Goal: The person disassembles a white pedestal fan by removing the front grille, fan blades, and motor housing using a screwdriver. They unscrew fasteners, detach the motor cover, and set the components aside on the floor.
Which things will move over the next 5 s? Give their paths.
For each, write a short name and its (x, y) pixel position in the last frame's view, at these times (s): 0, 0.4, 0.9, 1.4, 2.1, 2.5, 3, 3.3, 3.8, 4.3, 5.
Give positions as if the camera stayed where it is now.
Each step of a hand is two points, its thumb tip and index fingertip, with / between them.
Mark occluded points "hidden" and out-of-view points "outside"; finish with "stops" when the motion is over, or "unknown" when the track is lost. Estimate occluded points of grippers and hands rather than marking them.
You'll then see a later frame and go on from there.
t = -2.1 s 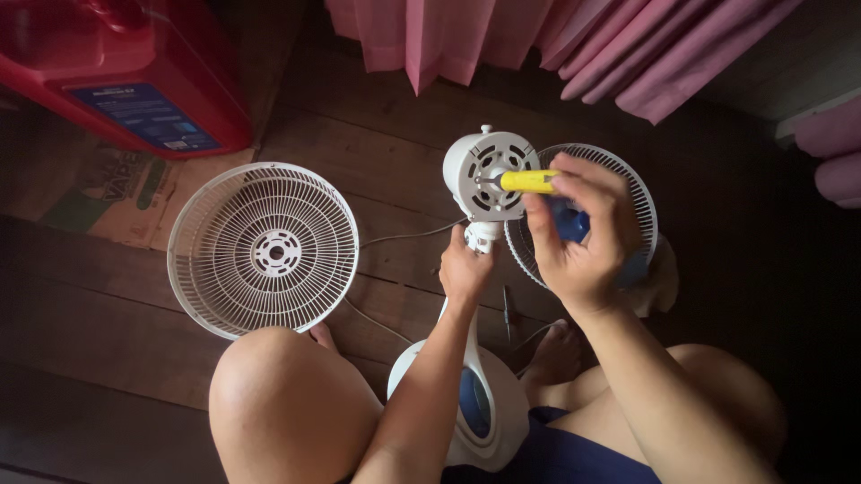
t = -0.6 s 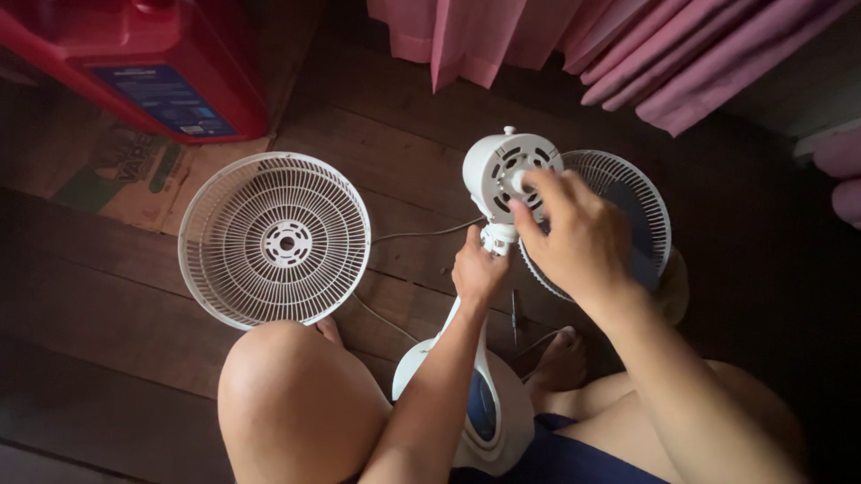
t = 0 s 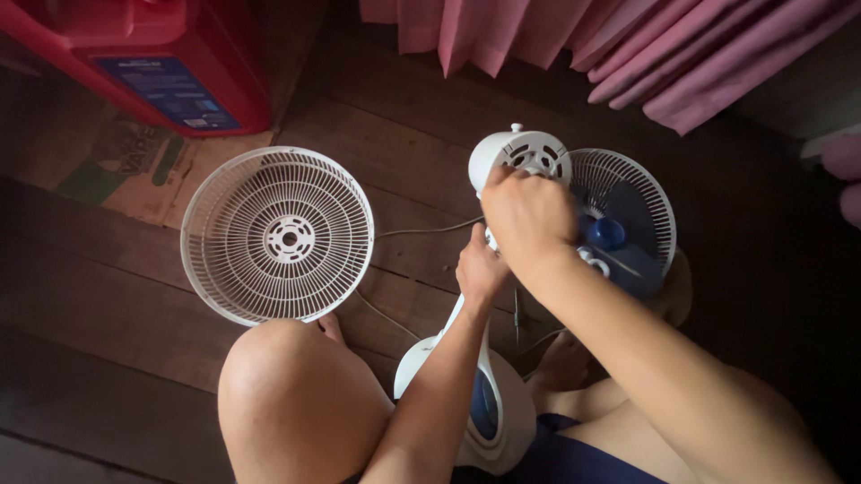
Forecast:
white fan body with motor housing: (519, 164) (520, 167) (502, 180) (474, 178) (482, 182) (471, 184) (479, 179) (490, 178) stops
yellow-handled screwdriver: hidden hidden (616, 202) (515, 274) (521, 281) (525, 285) (514, 291) stops
left hand: (517, 243)/(491, 238) (514, 237)/(492, 224) (499, 242)/(481, 231) (484, 240)/(471, 223) (488, 249)/(477, 232) (486, 251)/(476, 235) (489, 251)/(478, 228) (495, 253)/(480, 222) (498, 247)/(481, 227) (500, 248)/(482, 224) (497, 253)/(483, 234)
right hand: (516, 196)/(519, 176) (500, 200)/(504, 185) (588, 185)/(591, 186) (504, 274)/(511, 272) (518, 284)/(531, 262) (511, 279)/(530, 256) (512, 271)/(523, 255) (559, 165)/(564, 147) (463, 222)/(538, 129) (465, 222)/(526, 136) (517, 168)/(521, 144)

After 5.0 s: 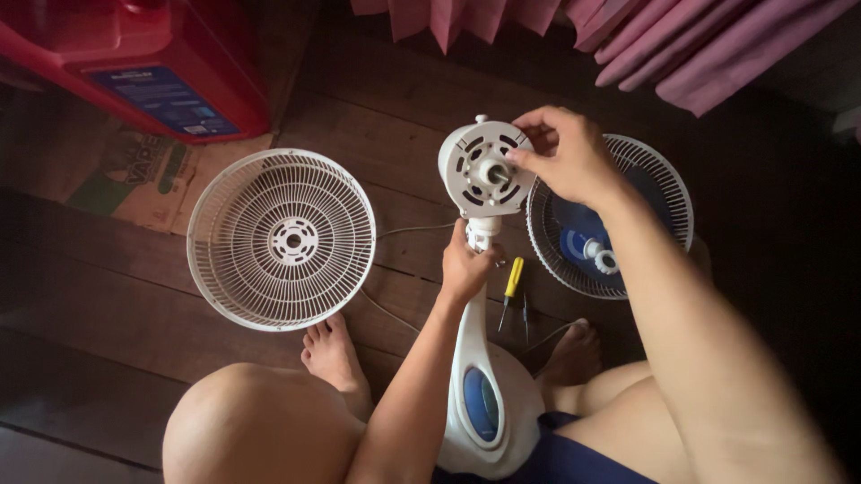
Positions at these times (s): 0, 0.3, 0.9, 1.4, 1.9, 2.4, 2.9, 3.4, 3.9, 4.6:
white fan body with motor housing: (487, 172) (486, 173) (482, 168) (480, 188) (475, 195) (504, 219) (496, 215) (513, 227) (505, 238) (506, 235)
double-ended metal screwdriver shaft with black grip: (526, 317) (526, 317) (526, 317) (532, 304) (537, 291) (551, 272) (611, 194) (591, 190) (638, 131) (611, 134)
left hand: (497, 248)/(482, 228) (499, 249)/(481, 220) (493, 244)/(475, 211) (490, 246)/(486, 233) (486, 248)/(485, 238) (511, 267)/(506, 251) (502, 275)/(493, 245) (428, 191)/(428, 153) (491, 227)/(492, 177) (497, 230)/(499, 179)
right hand: (512, 160)/(516, 133) (506, 156)/(517, 132) (540, 213)/(533, 211) (515, 290)/(509, 280) (529, 301)/(542, 297) (608, 227)/(606, 213) (571, 195)/(564, 167) (551, 198)/(549, 168) (615, 149)/(626, 124) (612, 121)/(589, 99)

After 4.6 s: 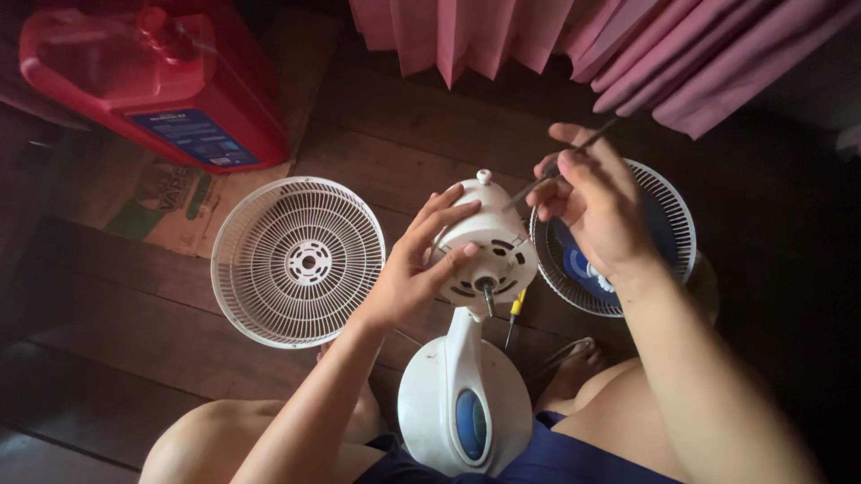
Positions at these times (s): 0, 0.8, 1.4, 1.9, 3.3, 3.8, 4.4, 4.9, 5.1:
double-ended metal screwdriver shaft with black grip: (556, 168) (533, 173) (524, 189) (522, 194) (518, 195) (542, 174) (544, 269) (536, 295) (532, 293)
left hand: (474, 254)/(477, 208) (476, 254)/(474, 213) (491, 252)/(474, 201) (488, 254)/(483, 211) (497, 258)/(490, 212) (494, 255)/(487, 208) (489, 252)/(479, 202) stops
right hand: (572, 155)/(553, 136) (534, 168)/(508, 159) (518, 179)/(498, 187) (521, 184)/(506, 190) (519, 175)/(516, 179) (536, 171)/(533, 167) (534, 266)/(546, 246) (527, 288)/(542, 276) (525, 287)/(541, 278)

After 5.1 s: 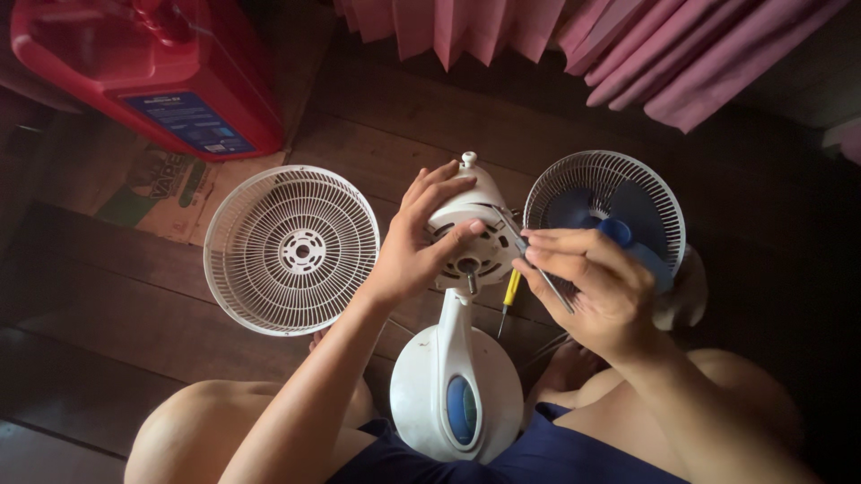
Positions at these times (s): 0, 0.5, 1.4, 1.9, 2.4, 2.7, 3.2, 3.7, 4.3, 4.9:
white fan body with motor housing: (471, 242) (476, 239) (490, 239) (492, 233) (494, 233) (497, 238) (496, 239) (499, 240) (496, 242) (489, 243)
double-ended metal screwdriver shaft with black grip: (526, 250) (556, 169) (466, 147) (469, 150) (480, 148) (477, 152) (480, 148) (479, 153) (479, 158) (460, 140)
left hand: (478, 231)/(469, 182) (483, 235)/(471, 185) (498, 245)/(465, 168) (501, 243)/(461, 167) (509, 241)/(462, 165) (508, 243)/(463, 168) (510, 242)/(466, 166) (513, 245)/(466, 170) (511, 248)/(468, 171) (499, 238)/(462, 171)
right hand: (518, 265)/(533, 254) (564, 177)/(563, 162) (460, 148)/(456, 142) (458, 148)/(459, 151) (471, 144)/(470, 147) (466, 149)/(464, 149) (466, 140)/(469, 145) (466, 149)/(466, 149) (468, 156)/(468, 159) (451, 150)/(455, 146)

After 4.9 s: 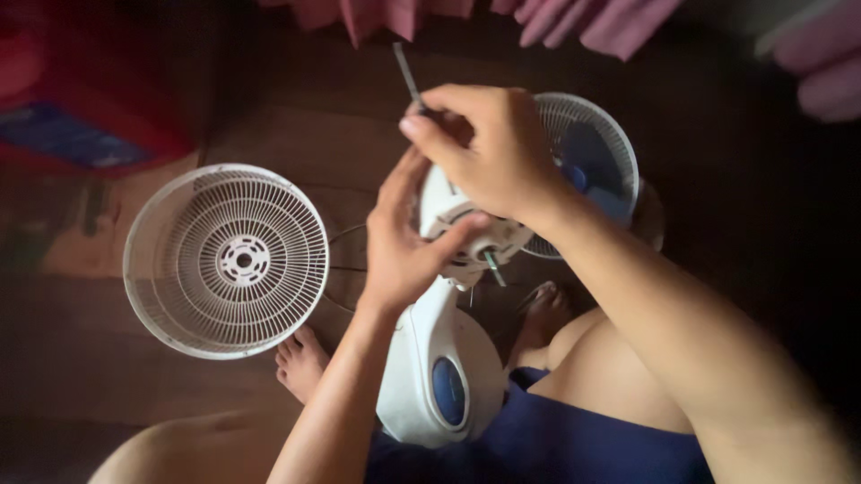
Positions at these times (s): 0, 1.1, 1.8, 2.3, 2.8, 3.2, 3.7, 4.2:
white fan body with motor housing: (471, 229) (449, 224) (452, 208) (394, 209) (396, 220) (389, 217) (384, 213) (373, 217)
double-ended metal screwdriver shaft with black grip: (422, 110) (432, 163) (581, 104) (458, 198) (453, 200) (496, 255) (470, 216) (443, 216)
left hand: (482, 222)/(428, 146) (487, 247)/(461, 170) (434, 176)/(414, 138) (371, 166)/(360, 160) (378, 186)/(389, 174) (371, 180)/(382, 166) (365, 178)/(378, 165) (337, 190)/(355, 177)
right hand: (413, 125)/(417, 118) (426, 182)/(421, 149) (603, 100)/(591, 100) (476, 183)/(462, 191) (461, 188)/(442, 197) (482, 260)/(481, 240) (487, 205)/(471, 208) (451, 207)/(433, 198)

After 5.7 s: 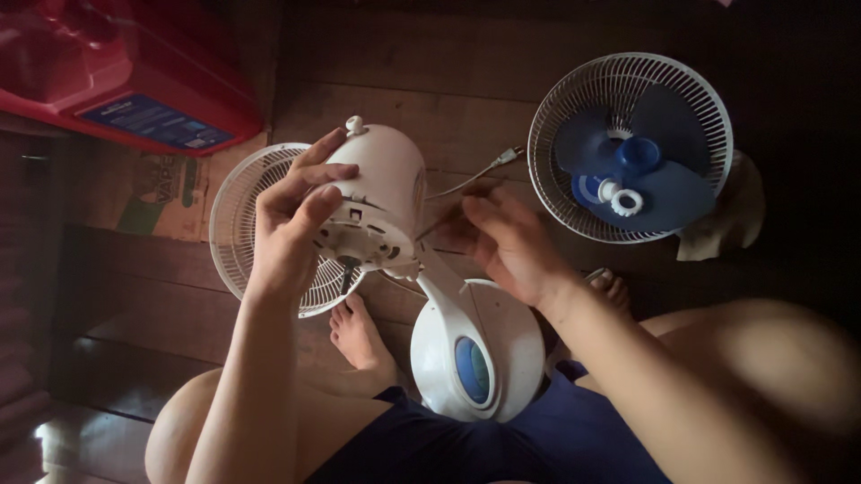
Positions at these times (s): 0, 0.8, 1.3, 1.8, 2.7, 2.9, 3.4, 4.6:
white fan body with motor housing: (369, 215) (371, 217) (378, 224) (399, 206) (461, 221) (441, 225) (451, 228) (479, 211)
double-ended metal screwdriver shaft with black grip: (455, 214) (465, 232) (476, 256) (539, 211) (416, 133) (376, 130) (344, 201) (409, 217)
left hand: (335, 197)/(352, 178) (338, 198)/(352, 180) (356, 212)/(368, 173) (365, 160)/(374, 131) (426, 177)/(427, 139) (379, 155)/(398, 135) (340, 200)/(357, 192) (400, 218)/(408, 209)
right hand: (474, 202)/(458, 196) (475, 226)/(470, 215) (474, 264)/(477, 245) (531, 219)/(547, 188) (411, 145)/(398, 142) (427, 127)/(383, 131) (453, 188)/(429, 191) (493, 175)/(462, 171)

